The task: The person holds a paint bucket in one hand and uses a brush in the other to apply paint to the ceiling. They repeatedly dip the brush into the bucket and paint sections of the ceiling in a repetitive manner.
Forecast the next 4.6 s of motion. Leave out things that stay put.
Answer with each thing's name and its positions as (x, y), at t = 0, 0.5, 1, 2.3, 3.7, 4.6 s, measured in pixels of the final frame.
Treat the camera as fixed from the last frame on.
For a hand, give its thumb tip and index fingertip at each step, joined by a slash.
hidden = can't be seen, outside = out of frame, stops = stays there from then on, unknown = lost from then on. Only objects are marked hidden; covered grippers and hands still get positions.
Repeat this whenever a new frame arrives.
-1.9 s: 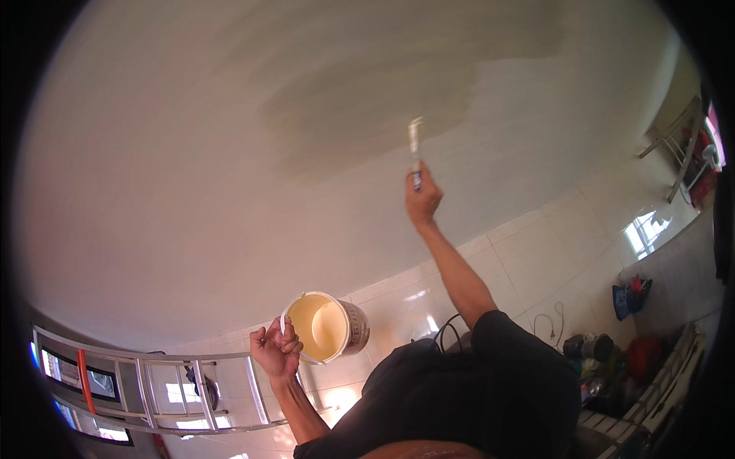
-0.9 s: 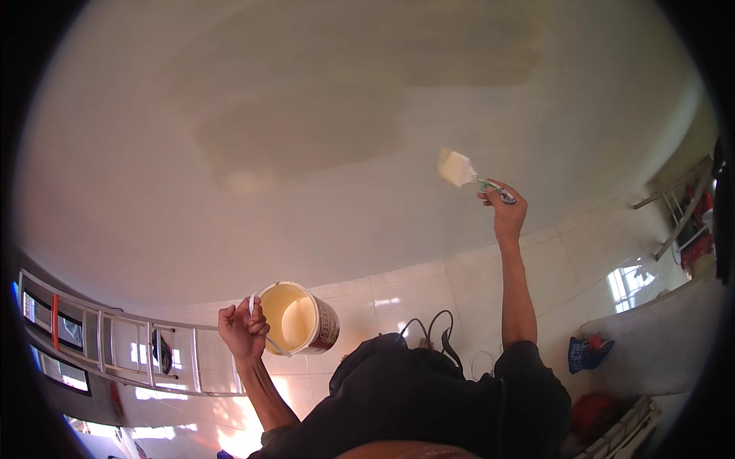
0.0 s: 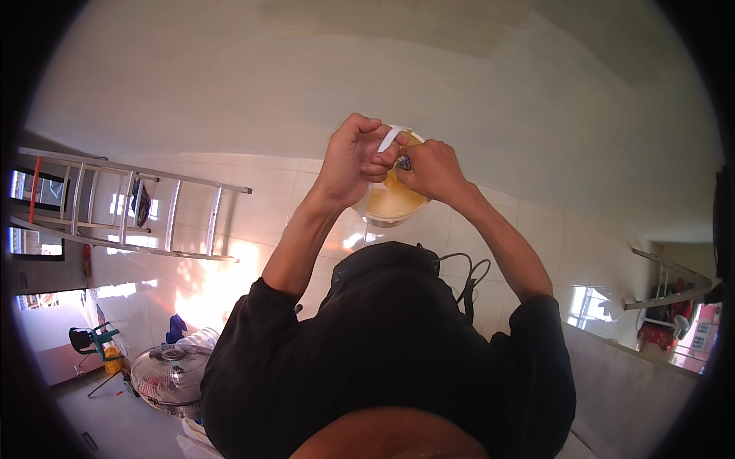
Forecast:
white plastic paint bucket: (392, 186) (385, 181) (381, 180) (440, 187) (435, 181) (442, 176)
paintbrush with green handle: (403, 163) (404, 168) (413, 165) (430, 180) (444, 160) (515, 154)
left hand: (372, 118)/(406, 142) (377, 119)/(408, 144) (371, 113)/(398, 140) (404, 116)/(436, 141) (412, 118)/(438, 143) (384, 106)/(422, 131)
right hand: (406, 171)/(413, 169) (413, 179)/(419, 178) (423, 174)/(427, 164) (445, 180)/(442, 170) (450, 174)/(453, 166) (531, 173)/(534, 160)

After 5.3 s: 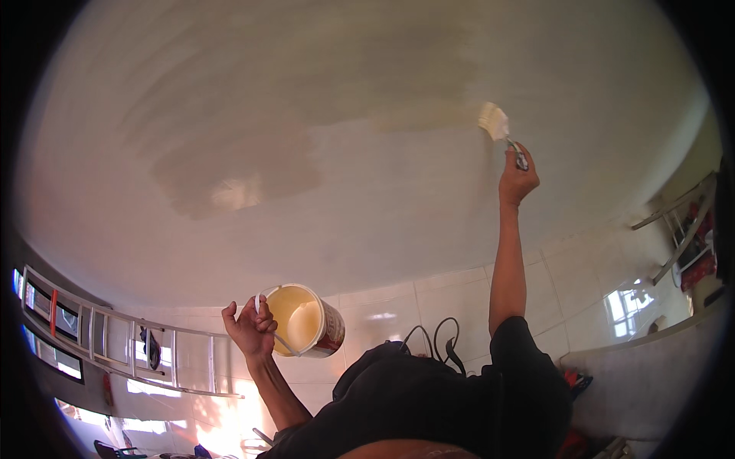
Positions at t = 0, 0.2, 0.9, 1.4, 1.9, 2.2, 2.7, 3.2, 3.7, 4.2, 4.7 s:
white plastic paint bucket: (303, 320) (307, 320) (286, 325) (292, 324) (291, 324) (290, 324) (287, 319) (300, 321) (308, 317) (313, 306) (322, 317)
paintbrush with green handle: (504, 134) (499, 132) (426, 130) (437, 122) (423, 122) (523, 129) (335, 282) (338, 290) (341, 289) (327, 309) (335, 290)
left hand: (229, 298)/(258, 295) (238, 299)/(268, 299) (222, 302)/(252, 301) (218, 304)/(248, 304) (223, 302)/(253, 302) (231, 302)/(262, 300) (248, 274)/(289, 284) (270, 263)/(312, 277) (279, 264)/(320, 281) (266, 261)/(311, 275) (275, 276)/(318, 289)
right hand: (512, 147)/(516, 143) (498, 146)/(505, 141) (438, 143)/(442, 138) (431, 140)/(441, 129) (440, 133)/(442, 126) (533, 142)/(536, 137) (351, 273)/(350, 267) (340, 296)/(345, 291) (344, 295)/(343, 286) (333, 309)/(336, 298) (345, 299)/(343, 289)

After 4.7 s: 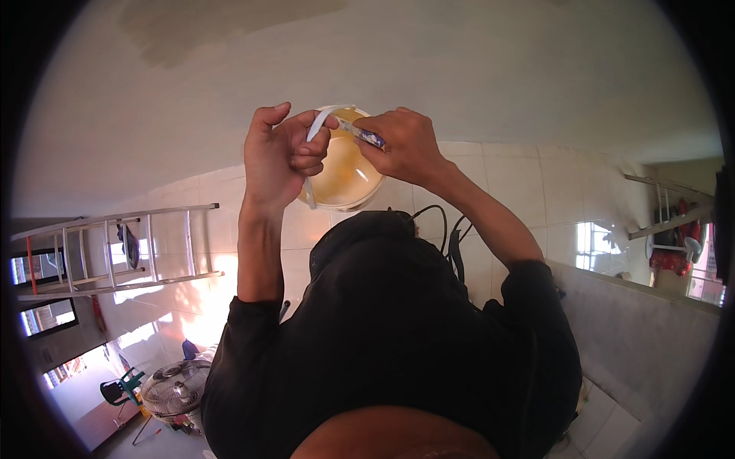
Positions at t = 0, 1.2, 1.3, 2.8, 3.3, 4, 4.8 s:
white plastic paint bucket: (342, 161) (330, 156) stops
paintbrush with green handle: (353, 130) (356, 125) (355, 128) (338, 156) (351, 122) (354, 128) (359, 129)
left hand: (279, 102)/(338, 123) (275, 94)/(327, 112) (275, 95)/(327, 113) (272, 88)/(326, 106) (274, 93)/(327, 112) (279, 92)/(329, 110) (272, 86)/(326, 103)
right hand: (365, 142)/(363, 129) (365, 137)/(364, 127) (365, 139)/(364, 129) (349, 149)/(348, 142) (358, 134)/(359, 121) (361, 137)/(363, 124) (367, 137)/(370, 126)

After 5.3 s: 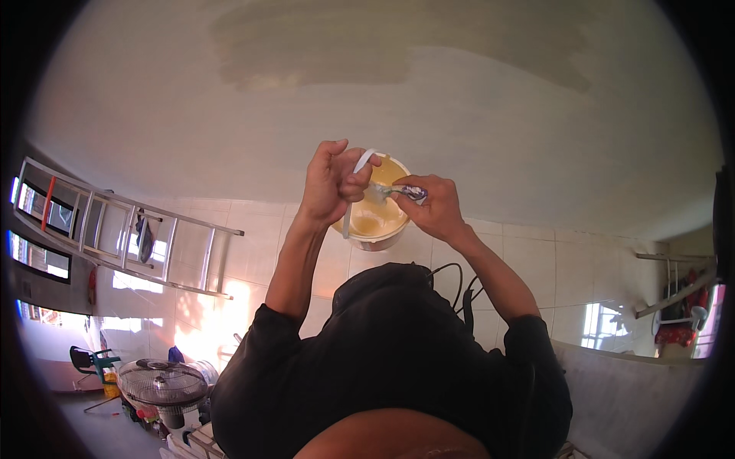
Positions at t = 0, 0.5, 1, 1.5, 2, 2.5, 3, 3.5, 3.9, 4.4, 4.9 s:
white plastic paint bucket: (372, 203) (375, 206) (385, 204) (373, 203) (369, 203) (351, 205) (332, 212) (337, 211) (333, 216) (333, 219) (343, 204)
paintbrush with green handle: (393, 190) (391, 202) (445, 185) (503, 88) (587, 124) (414, 74) (560, 107) (522, 97) (402, 80) (591, 136) (432, 168)
left hand: (339, 141)/(377, 164) (342, 141)/(379, 165) (327, 139)/(370, 158) (301, 150)/(341, 163) (292, 156)/(333, 167) (279, 161)/(321, 172) (248, 174)/(288, 180) (254, 169)/(294, 175) (257, 173)/(296, 180) (259, 179)/(298, 186) (297, 154)/(341, 170)
right hand: (398, 197)/(399, 186) (400, 208)/(402, 196) (469, 187)/(465, 179) (514, 105)/(516, 98) (583, 133)/(589, 133) (413, 95)/(421, 82) (566, 123)/(570, 120) (506, 108)/(520, 105) (411, 102)/(416, 90) (589, 147)/(591, 146) (459, 161)/(453, 158)

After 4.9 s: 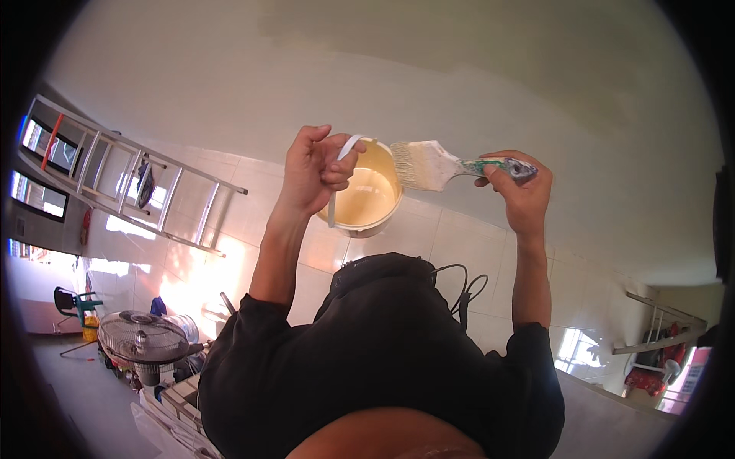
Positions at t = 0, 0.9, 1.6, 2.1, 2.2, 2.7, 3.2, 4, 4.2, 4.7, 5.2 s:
white plastic paint bucket: (361, 187) (394, 204) (400, 195) (404, 195) (405, 193) (409, 202) (414, 200) (418, 203) (415, 203) (414, 207) (417, 201)
paintbrush with green handle: (459, 168) (414, 185) (436, 176) (422, 186) (430, 181) (441, 188) (426, 192) (414, 212) (425, 196) (424, 200) (440, 182)
left hand: (321, 125)/(364, 150) (391, 124)/(425, 161) (388, 121)/(424, 155) (388, 122)/(421, 154) (390, 123)/(421, 155) (394, 130)/(424, 161) (391, 130)/(423, 161) (395, 130)/(429, 162) (392, 130)/(428, 162) (395, 129)/(432, 162) (387, 128)/(427, 160)
right hand: (489, 168)/(483, 162) (412, 191)/(417, 191) (440, 187)/(443, 178) (430, 194)/(433, 185) (434, 193)/(439, 184) (450, 197)/(456, 190) (434, 197)/(435, 189) (423, 215)/(423, 203) (434, 202)/(435, 191) (430, 204)/(432, 194) (443, 193)/(446, 183)

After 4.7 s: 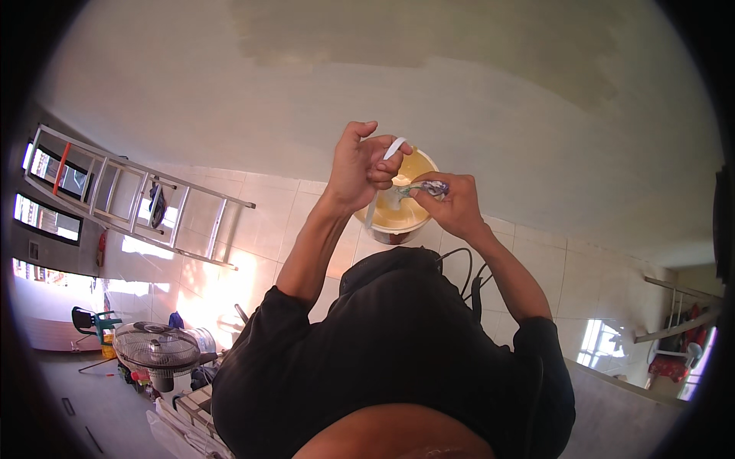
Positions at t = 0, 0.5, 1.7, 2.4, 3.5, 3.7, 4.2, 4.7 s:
white plastic paint bucket: (396, 196) (399, 190) (373, 180) (338, 185) (349, 191) stops
paintbrush with green handle: (411, 190) (425, 171) (599, 144) (427, 86) (468, 86) (551, 110) (565, 143) (445, 141)
left hand: (367, 121)/(410, 150) (360, 122)/(406, 149) (290, 124)/(336, 137) (265, 135)/(308, 149) (274, 138)/(316, 155) (271, 141)/(314, 155) (282, 148)/(321, 159) (297, 148)/(331, 160)
right hand: (417, 194)/(419, 185) (429, 181)/(431, 171) (599, 160)/(601, 159) (434, 106)/(441, 96) (474, 107)/(481, 99) (556, 130)/(561, 125) (578, 166)/(577, 162) (480, 145)/(471, 145)

